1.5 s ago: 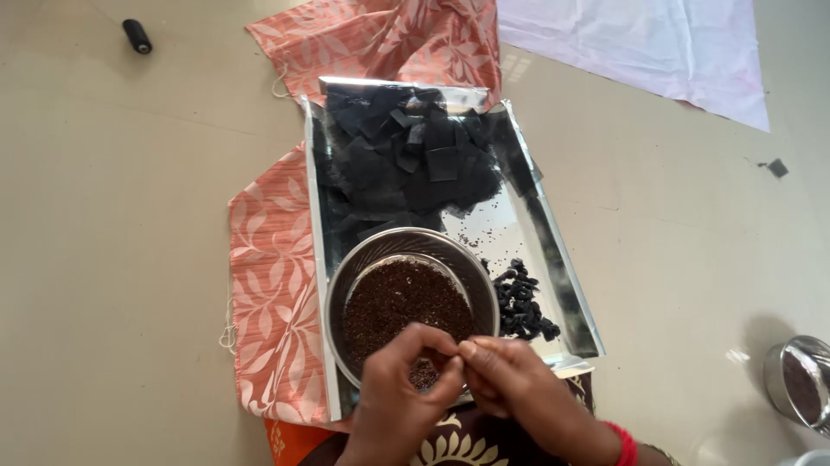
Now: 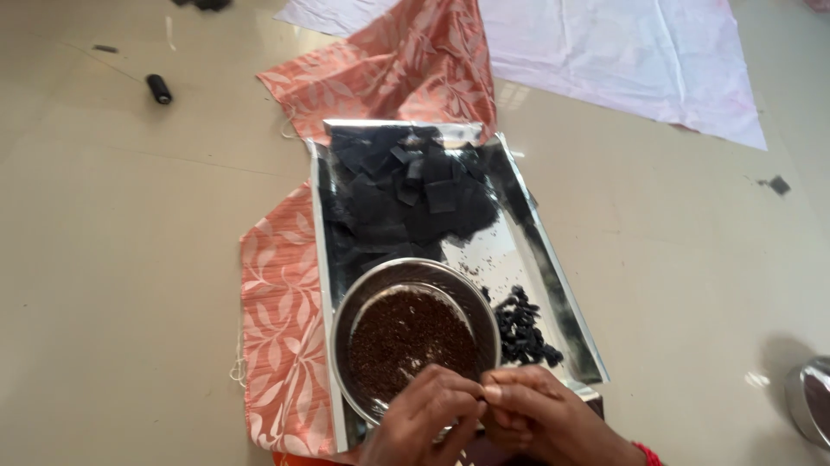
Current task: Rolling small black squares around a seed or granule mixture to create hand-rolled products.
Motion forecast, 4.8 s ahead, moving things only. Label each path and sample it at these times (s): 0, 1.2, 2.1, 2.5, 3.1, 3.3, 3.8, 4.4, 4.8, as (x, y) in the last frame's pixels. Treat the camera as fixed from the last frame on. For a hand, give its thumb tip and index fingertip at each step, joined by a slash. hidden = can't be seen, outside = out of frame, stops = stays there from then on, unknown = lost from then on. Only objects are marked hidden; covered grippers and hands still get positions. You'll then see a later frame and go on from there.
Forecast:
small rolled black cloth bundle: (482, 396) hidden (485, 258) stops
small black cloth square: hidden (402, 243) (404, 348) (412, 356) (430, 368) (431, 368) (435, 370) (433, 370) (431, 359)
left hand: (482, 415)/(474, 407) (407, 335)/(406, 317) (396, 342)/(404, 331) (396, 343)/(408, 331) (423, 355)/(436, 345) (423, 355)/(438, 348) (422, 357)/(436, 348) (419, 356)/(433, 346) (409, 350)/(423, 341)
right hand: (487, 394)/(499, 424) (429, 248)/(424, 235) (446, 409)/(428, 390) (447, 391)/(435, 385) (451, 365)/(432, 355) (460, 363)/(431, 348) (454, 363)/(435, 349) (452, 360)/(436, 348) (458, 363)/(450, 337)

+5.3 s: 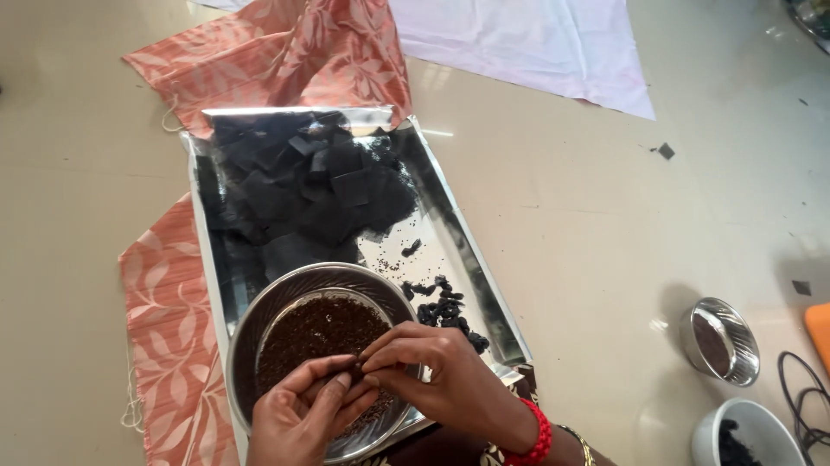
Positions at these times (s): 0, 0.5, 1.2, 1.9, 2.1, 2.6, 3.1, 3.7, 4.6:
small black cloth square: (358, 369) (362, 378) (374, 379) (382, 371) (386, 375) (393, 384) (397, 388) (385, 381) (391, 383)
left hand: (343, 371)/(353, 359) (349, 379)/(362, 365) (365, 382)/(369, 369) (356, 374)/(375, 357) (372, 378)/(383, 361) (381, 382)/(386, 371) (380, 380)/(379, 371) (382, 389)/(386, 370) (386, 392)/(385, 387)
right hand: (375, 377)/(368, 370) (378, 386)/(374, 378) (387, 383)/(383, 371) (408, 371)/(402, 360) (404, 374)/(399, 363) (401, 384)/(391, 375) (388, 423)/(357, 372) (393, 385)/(387, 378) (415, 413)/(397, 375)

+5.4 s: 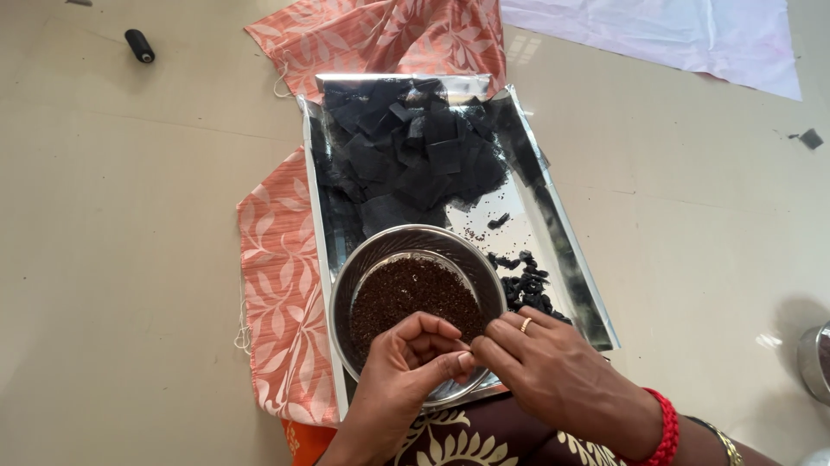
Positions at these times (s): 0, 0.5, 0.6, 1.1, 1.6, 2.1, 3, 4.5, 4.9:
left hand: (465, 355)/(460, 341) (457, 348)/(445, 331) (457, 347)/(446, 328) (473, 359)/(464, 342) (457, 354)/(449, 336) (473, 366)/(463, 354) (479, 359)/(474, 321) (417, 314)/(423, 308) (405, 312)/(411, 310)
right hand: (490, 377)/(472, 341) (482, 337)/(479, 331) (473, 371)/(460, 312) (484, 353)/(503, 371) (484, 382)/(459, 330) (481, 351)/(487, 375) (515, 328)/(526, 341) (456, 341)/(449, 323) (463, 360)/(446, 353)

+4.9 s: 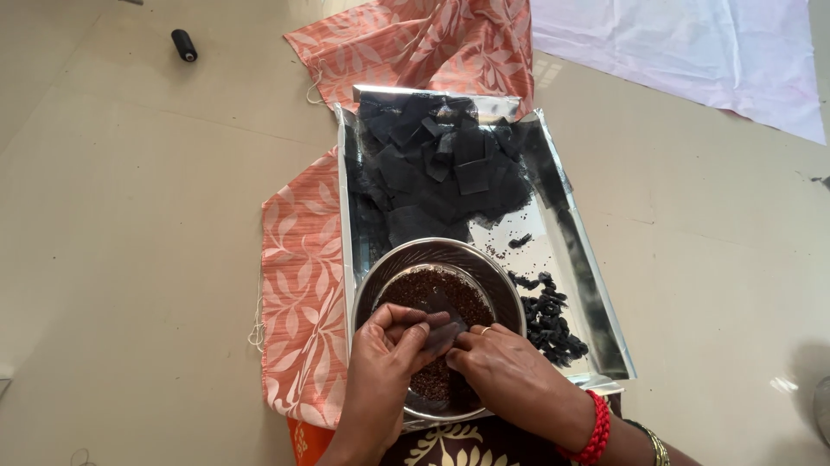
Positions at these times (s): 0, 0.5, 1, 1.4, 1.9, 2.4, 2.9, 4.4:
small black cloth square: (442, 330) (468, 339) (466, 337) (467, 326) (465, 330) (463, 328) (468, 336) (447, 321)
left hand: (421, 319)/(427, 318) (454, 330)/(469, 323) (452, 330)/(470, 322) (451, 330)/(467, 322) (458, 336)/(474, 331) (448, 329)/(462, 320) (453, 333)/(469, 323) (421, 321)/(437, 314)
right hand: (473, 372)/(456, 363) (484, 335)/(474, 324) (483, 331)/(466, 318) (502, 314)/(493, 303) (477, 337)/(477, 313) (479, 339)/(473, 312) (482, 332)/(473, 313) (466, 360)/(477, 364)

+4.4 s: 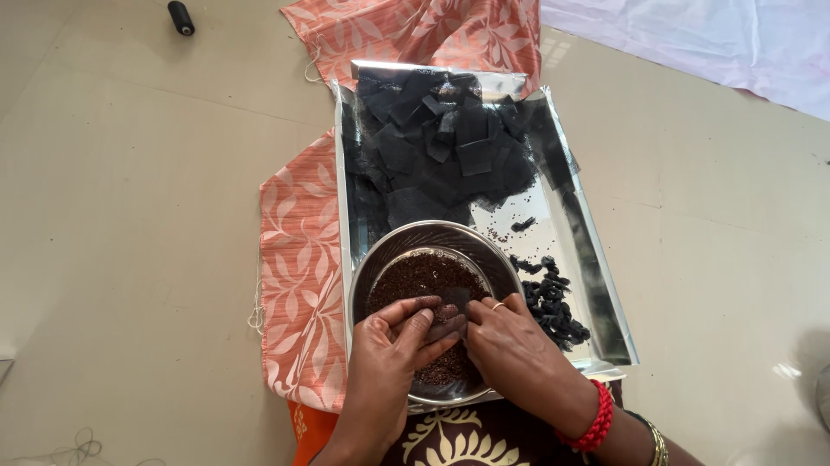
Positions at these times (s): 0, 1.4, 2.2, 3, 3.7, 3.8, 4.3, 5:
small black cloth square: (453, 308) (455, 322) (461, 322) (479, 322) stops
left hand: (425, 309)/(442, 301) (438, 307)/(455, 301) (447, 322)/(456, 310) (483, 342)/(473, 312) (471, 331)/(474, 324) (474, 332)/(473, 322) (472, 325)/(467, 304) (481, 332)/(484, 311)
right hand: (472, 348)/(483, 353) (472, 365)/(460, 321) (482, 330)/(479, 318) (494, 320)/(483, 312) (488, 330)/(482, 320) (487, 328)/(478, 308) (500, 323)/(484, 311) (495, 318)/(483, 315)

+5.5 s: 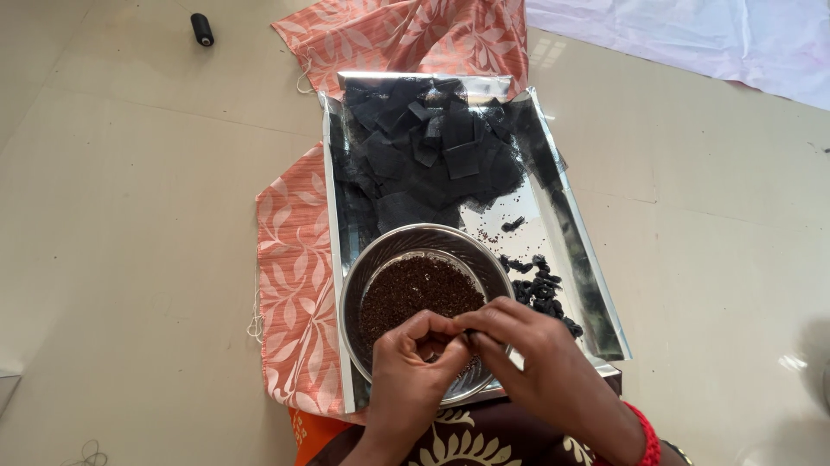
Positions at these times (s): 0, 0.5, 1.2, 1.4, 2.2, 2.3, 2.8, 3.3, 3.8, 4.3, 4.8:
small black cloth square: (466, 335) (475, 342) (472, 351) (481, 348) (487, 354) (480, 353) (487, 362) hidden hidden hidden hidden
small black cloth square: hidden hidden hidden hidden hidden hidden hidden hidden hidden (417, 191) (431, 295)
left hand: (464, 338)/(467, 337) (466, 351)/(473, 346) (467, 358)/(470, 354) (477, 356)/(476, 349) (480, 359)/(479, 357) (479, 363)/(469, 337) (480, 367)/(474, 340) (491, 360)/(485, 323) (470, 345)/(472, 338) (449, 328)/(459, 320) (414, 302)/(424, 301)
right hand: (476, 345)/(464, 330) (491, 376)/(493, 348) (484, 381)/(473, 336) (488, 354)/(499, 360) (490, 346)/(506, 370) (487, 343)/(502, 364) (496, 376)/(502, 363) (529, 323)/(537, 324) (409, 219)/(399, 188) (430, 184)/(433, 177) (465, 303)/(457, 290)

